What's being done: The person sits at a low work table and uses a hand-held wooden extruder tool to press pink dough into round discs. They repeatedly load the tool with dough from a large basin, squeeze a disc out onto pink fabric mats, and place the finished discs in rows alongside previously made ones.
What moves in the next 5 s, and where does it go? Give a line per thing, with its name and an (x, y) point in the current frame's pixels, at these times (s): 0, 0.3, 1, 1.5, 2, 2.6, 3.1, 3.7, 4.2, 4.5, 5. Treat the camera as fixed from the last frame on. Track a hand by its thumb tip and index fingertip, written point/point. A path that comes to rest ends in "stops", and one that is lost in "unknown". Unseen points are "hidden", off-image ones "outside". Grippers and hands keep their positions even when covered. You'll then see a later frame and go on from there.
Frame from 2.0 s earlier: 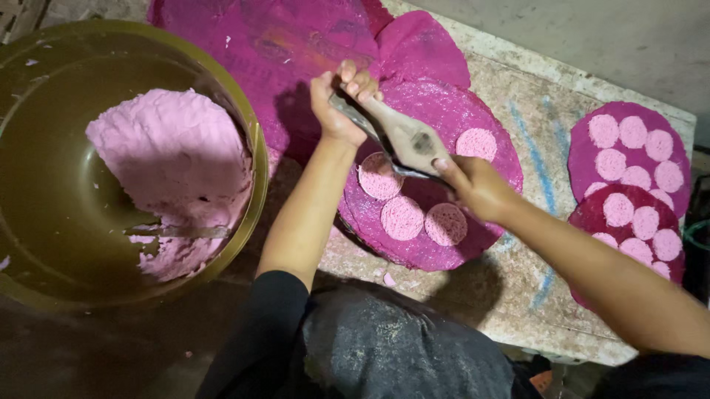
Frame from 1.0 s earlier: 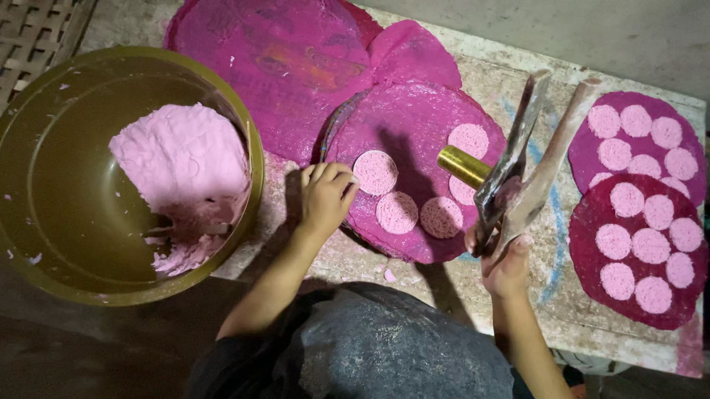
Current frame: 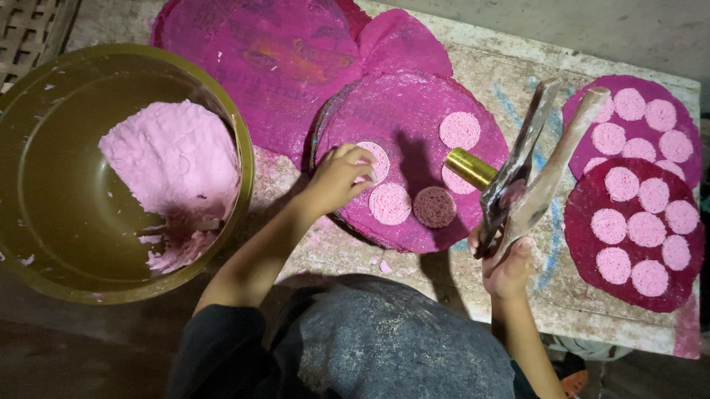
wooden dough extruder with brass barrel: (513, 199) (511, 199) (517, 200) (517, 204) (524, 211) (517, 203) (418, 179) (368, 152) (365, 137) (387, 150) (344, 247)
white ring mold: (368, 163) (368, 163) (367, 164) (367, 152) (359, 127) (357, 161) (357, 168) stops
left hand: (370, 187)/(371, 182) (366, 177)/(365, 172) (368, 188)/(368, 126) (375, 178)/(369, 112) (324, 127)/(322, 97) (356, 186)/(356, 180) (312, 114)/(369, 109) (260, 96)/(293, 111) (259, 71)/(291, 92) (283, 95)/(310, 110) (379, 255)/(395, 245)
right hand: (532, 243)/(490, 213) (530, 246)/(489, 212) (534, 243)/(495, 216) (536, 247)/(497, 216) (542, 255)/(505, 219) (546, 239)/(501, 211) (465, 194)/(452, 227) (401, 154)/(420, 178) (396, 145)/(407, 153) (419, 152)/(434, 173) (412, 271)/(430, 202)

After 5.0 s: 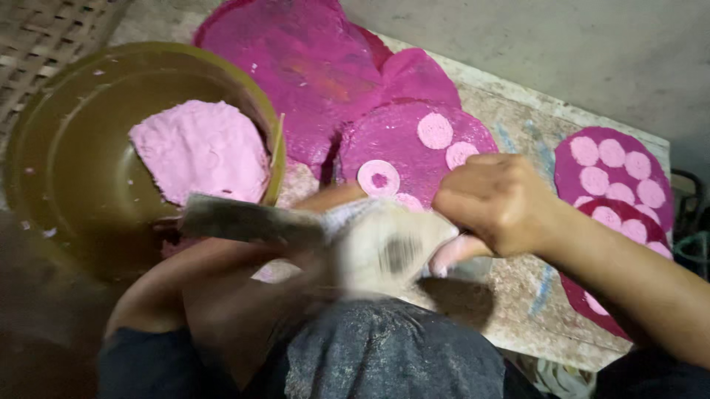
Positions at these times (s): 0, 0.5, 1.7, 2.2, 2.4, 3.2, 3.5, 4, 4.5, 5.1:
wooden dough extruder with brass barrel: (366, 246) (284, 275) (153, 204) (139, 187) (195, 192) (149, 154) (167, 150) (207, 182) (195, 182) (136, 164)
flat metal spatula: (175, 222) (175, 222) (250, 206) (244, 204) (231, 175) (208, 196) (223, 166) (217, 186) (198, 195) (215, 193)
left hand: (399, 257)/(413, 249) (261, 285)/(260, 269) (175, 193)/(152, 183) (157, 184)/(120, 166) (207, 200)/(181, 165) (184, 175)/(128, 139) (195, 160)/(150, 130) (220, 179)/(200, 161) (209, 192)/(195, 167) (163, 172)/(121, 146)
right hand: (432, 271)/(452, 209) (394, 297)/(400, 270) (288, 209)/(286, 203) (303, 192)/(291, 194) (282, 160)/(276, 153) (264, 204)/(233, 184) (266, 181)/(246, 156) (254, 177)/(245, 172) (237, 189)/(228, 180) (256, 204)/(230, 181)

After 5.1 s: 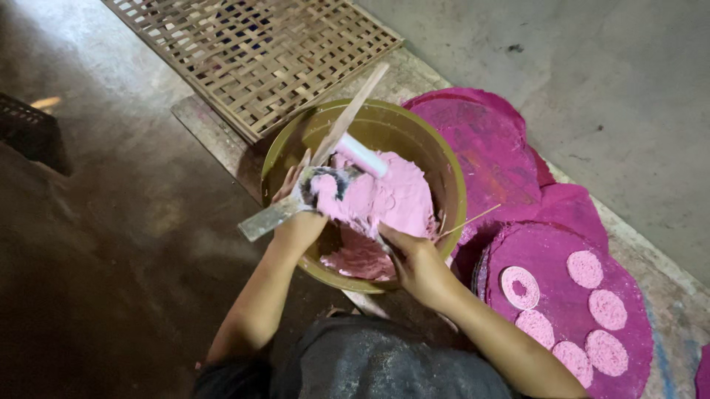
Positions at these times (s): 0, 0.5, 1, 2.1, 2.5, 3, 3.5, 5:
wooden dough extruder with brass barrel: (324, 177) (308, 158) (415, 246) (580, 338) (571, 321) (546, 295) (543, 300) outside
white ring mold: (519, 287) (519, 287) (519, 287) (519, 287) (519, 287) (519, 287) (519, 287) (538, 289)
left hand: (336, 191)/(325, 161) (321, 169)/(312, 149) (402, 290)/(418, 276) (569, 351)/(577, 321) (532, 224)/(563, 221) (501, 199)/(518, 206) (498, 242)/(502, 259) (498, 311)/(533, 256)
right hand: (389, 252)/(378, 223) (400, 254)/(388, 231) (488, 218)/(497, 161) outside/(547, 361) (625, 365)/(563, 382) (584, 332)/(549, 366) (593, 343)/(545, 355) outside

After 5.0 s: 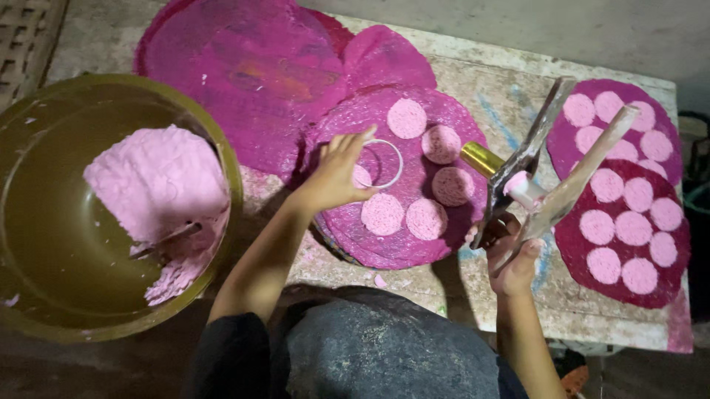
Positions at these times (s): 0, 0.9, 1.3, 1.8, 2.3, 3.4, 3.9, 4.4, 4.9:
wooden dough extruder with brass barrel: (521, 191) (452, 212) (428, 162) (438, 157) (428, 167) (506, 182) (561, 226) (457, 207) (347, 338)
white ring mold: (379, 164) (408, 184) (408, 184) (408, 184) (408, 184) (408, 183) (371, 143) (375, 151) (375, 151)
left hand: (376, 195)/(374, 126) (370, 110)/(443, 99) (338, 81)/(362, 92) (361, 84)/(376, 95) (354, 89)/(370, 99) (396, 212)/(413, 153) (375, 171)/(367, 107) (391, 221)/(408, 156) (332, 310)/(351, 290)
right hand: (540, 246)/(494, 210) (505, 225)/(468, 248) (467, 173)/(469, 216) (466, 172)/(481, 202) (459, 177)/(463, 210) (535, 231)/(495, 204) (570, 274)/(536, 240) (463, 265)/(474, 252) (390, 363)/(400, 322)

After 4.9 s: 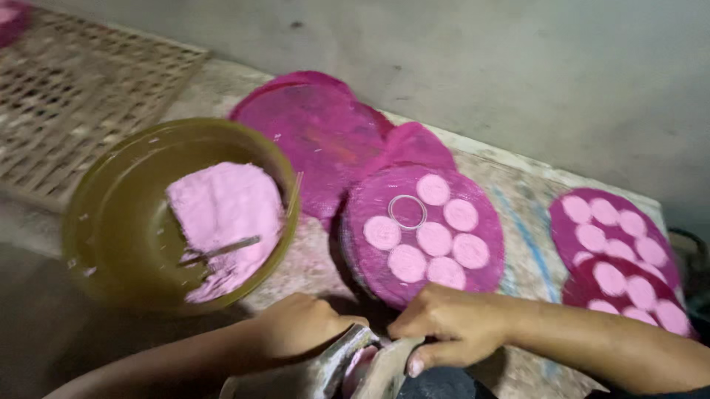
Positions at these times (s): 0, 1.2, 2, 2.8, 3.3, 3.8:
wooden dough extruder with brass barrel: (364, 366) (163, 252) (151, 242) (190, 220) (183, 204) (226, 214)
flat metal spatula: (220, 250) (238, 248) (260, 271) (228, 214) (255, 213) (246, 214)
left hand: (349, 342)/(369, 328) (188, 243)/(184, 240) (172, 237)/(157, 229) (214, 231)/(207, 222) (215, 217)/(164, 178) (229, 218)/(194, 187)
right hand: (411, 378)/(419, 352) (252, 240)/(252, 239) (290, 269)/(278, 263) (299, 213)/(286, 201) (286, 226)/(270, 206) (277, 218)/(272, 211)

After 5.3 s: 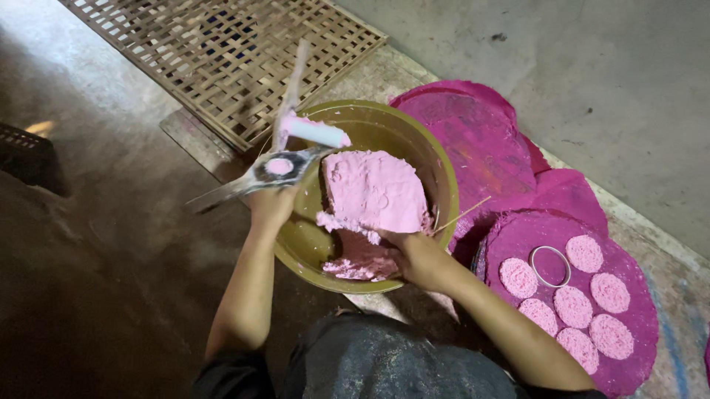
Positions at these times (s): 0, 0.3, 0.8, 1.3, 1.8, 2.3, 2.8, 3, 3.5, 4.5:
wooden dough extruder with brass barrel: (284, 155) (381, 214) (373, 256) (370, 260) outside outside (560, 349) (540, 365) (591, 331) (560, 300)
round magenta mat stack with dough discs: (567, 301) (567, 301) (567, 301) (567, 301) (542, 299) (523, 300) (549, 297) stops
flat metal spatula: (357, 228) (379, 254) stops
left hand: (303, 169)/(290, 152) (372, 260)/(387, 234) (377, 276)/(369, 238) (346, 264)/(356, 223) (514, 220)/(505, 187) (453, 268)/(449, 250) (490, 257)/(496, 235) (510, 249)/(580, 243) (541, 235)/(569, 221) (514, 202)/(536, 208)
right hand: (389, 252)/(381, 236) (410, 199)/(437, 135) (408, 275)/(402, 245) (410, 340)/(376, 280) outside outside outside/(545, 377) outside (675, 396)/outside (596, 345)/(581, 369)

